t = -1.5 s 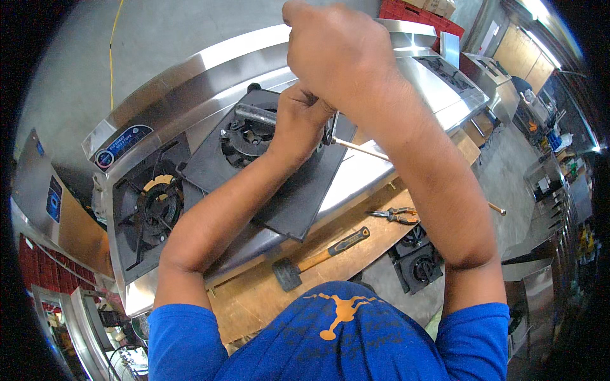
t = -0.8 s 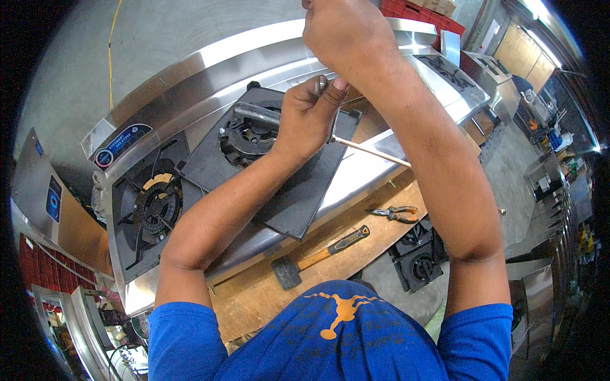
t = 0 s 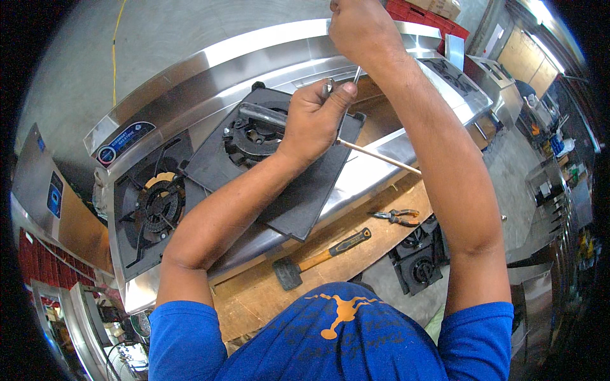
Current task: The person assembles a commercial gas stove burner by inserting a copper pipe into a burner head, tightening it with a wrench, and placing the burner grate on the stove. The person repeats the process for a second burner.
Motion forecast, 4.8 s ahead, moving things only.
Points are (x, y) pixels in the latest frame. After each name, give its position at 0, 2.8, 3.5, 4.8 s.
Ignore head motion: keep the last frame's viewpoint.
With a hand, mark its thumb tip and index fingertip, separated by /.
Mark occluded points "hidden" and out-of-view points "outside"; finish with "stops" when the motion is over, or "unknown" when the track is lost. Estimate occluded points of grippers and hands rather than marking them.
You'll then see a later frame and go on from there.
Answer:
copper pipe with brass nuts: (405, 167) (405, 167) (405, 167) (420, 187)
long silver wrench: (357, 74) hidden (435, 95) (435, 95)
short open-end wrench: (328, 90) hidden (202, 237) (202, 237)
left hand: (352, 85)/(351, 108) (213, 195)/(197, 199) (555, 279)/(553, 268) (327, 148)/(307, 117)

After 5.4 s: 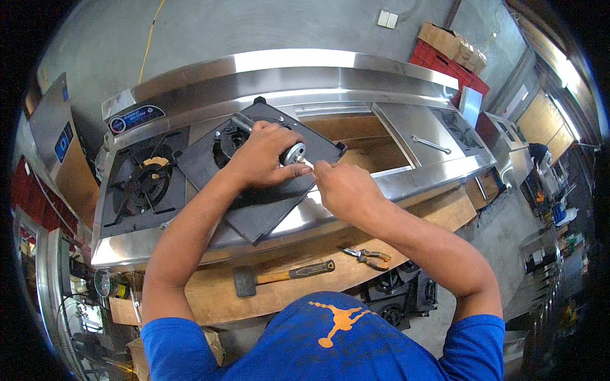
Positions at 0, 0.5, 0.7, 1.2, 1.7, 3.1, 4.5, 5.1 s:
black square burner assembly: (255, 170) (260, 172) (265, 173) (268, 172) (267, 174) (260, 164) stops
copper pipe with brass nuts: (313, 168) (438, 221) (417, 211) (373, 216) (370, 203) (369, 154) (315, 147) (317, 136)
left hand: (305, 174)/(299, 145) (303, 191)/(299, 157) (303, 202)/(301, 166) (295, 187)/(293, 173) (292, 184)/(290, 175) (281, 179)/(265, 181) (281, 196)/(280, 189) (280, 197)/(283, 187)
right hand: (319, 177)/(325, 176) (315, 197)/(326, 193) (318, 207)/(326, 200) (321, 220)/(324, 210) (324, 225)/(328, 215) (303, 231)/(325, 210) (319, 230)/(330, 203) (322, 227)/(325, 201)

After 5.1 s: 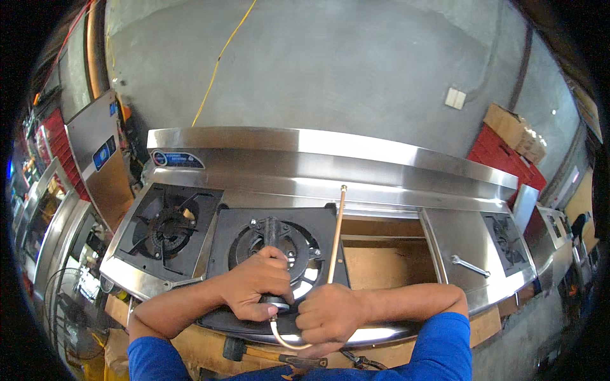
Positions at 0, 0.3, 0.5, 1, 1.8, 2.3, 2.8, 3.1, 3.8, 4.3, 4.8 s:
black square burner assembly: (274, 262) (289, 285) (282, 267) (277, 252) (398, 257) (512, 251) (514, 232) (491, 208) (461, 213) (397, 225) (380, 241)
copper pipe with brass nuts: (334, 262) (313, 307) (303, 258) (288, 230) (342, 188) (439, 208) (453, 222) (421, 223) hidden hidden hidden
left hand: (273, 315)/(283, 301) (265, 301)/(281, 281) (265, 225)/(255, 198) (263, 205)/(266, 181) (350, 217)/(338, 146) (540, 260)/(528, 212) (505, 214)/(486, 195) (458, 185)/(440, 165) (363, 245)/(349, 228) (332, 269)/(302, 252) (316, 286)/(283, 283)
right hand: (304, 354)/(318, 331) (308, 294)/(312, 261) (335, 255)/(346, 244) (329, 251)/(335, 239) (351, 273)/(349, 265) (428, 265)/(422, 258) (484, 238)/(478, 233) (514, 215)/(512, 211) (490, 193)/(496, 180) (418, 203)/(419, 188) (390, 223)/(387, 209)

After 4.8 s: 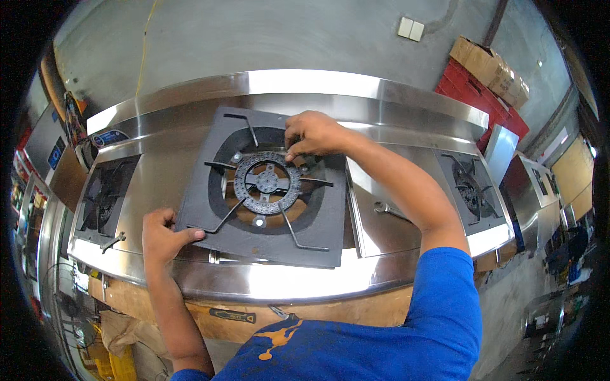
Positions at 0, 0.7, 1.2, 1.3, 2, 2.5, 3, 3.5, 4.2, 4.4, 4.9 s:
black square burner assembly: (268, 184) (289, 198) (292, 199) (291, 200) (298, 201) stops
black square burner assembly: (471, 190) (471, 190) (471, 190) (471, 190) (471, 190) (471, 190) (461, 187) (465, 191) (509, 184) (539, 201) (490, 259)
left hand: (202, 236)/(174, 234) (240, 243)/(232, 224) (250, 248)/(244, 240) (250, 248)/(242, 241) (242, 247)/(234, 239) (223, 251)/(212, 240) (405, 216)/(402, 199) (454, 186)/(447, 178) (493, 185)/(494, 179) (520, 194)/(521, 188) (498, 250)/(466, 223)
right hand: (290, 162)/(289, 145) (306, 171)/(307, 156) (299, 171)/(301, 156) (298, 170)/(301, 156) (300, 169)/(297, 147) (450, 177)/(454, 165) (480, 204)/(487, 204) (480, 204)/(486, 205) (514, 216)/(518, 219) (535, 243)/(538, 245) (471, 313)/(491, 298)

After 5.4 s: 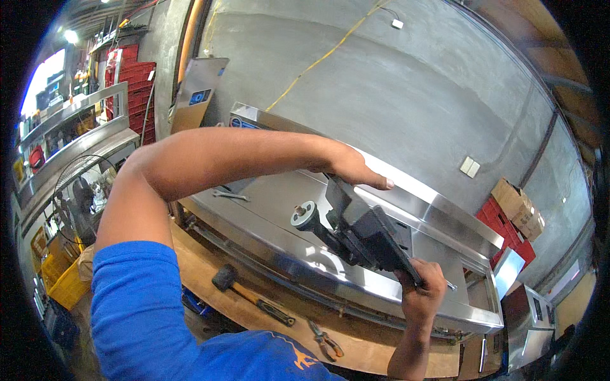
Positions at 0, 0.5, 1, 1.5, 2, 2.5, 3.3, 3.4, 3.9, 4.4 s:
black square burner assembly: (367, 233) (302, 214) (300, 213) (318, 217) stops
left hand: (397, 189)/(356, 183) (301, 187)/(285, 187) (249, 171)/(252, 167) (159, 220)/(158, 222) (162, 280)/(164, 284) (188, 303)/(191, 307) (194, 296)/(194, 298) (193, 297)/(194, 299) (191, 291)/(190, 292) (229, 302)/(228, 302)
right hand: (397, 273)/(406, 262) (330, 245)/(326, 228) (334, 249)/(332, 229) (349, 253)/(351, 230) (224, 276)/(220, 260) (222, 292)/(220, 277) (224, 292)/(219, 285) (221, 288)/(216, 286) (219, 286)/(213, 278) (228, 290)/(228, 281)

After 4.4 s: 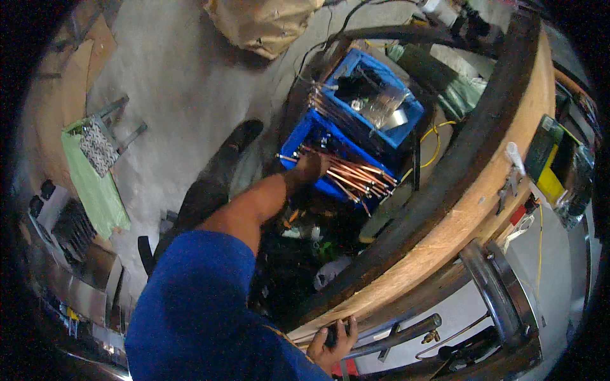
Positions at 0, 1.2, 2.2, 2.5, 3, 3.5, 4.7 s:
black square burner assembly: outside outside outside outside (410, 370) outside outside
copper pipe with brass nuts: (305, 162) hidden outside outside outside outside outside
left hand: (319, 171)/(318, 166) (278, 164)/(277, 157) outside outside outside outside outside
right hand: (323, 330)/(338, 322) (305, 298)/(321, 286) outside outside (459, 376)/(463, 368) outside outside

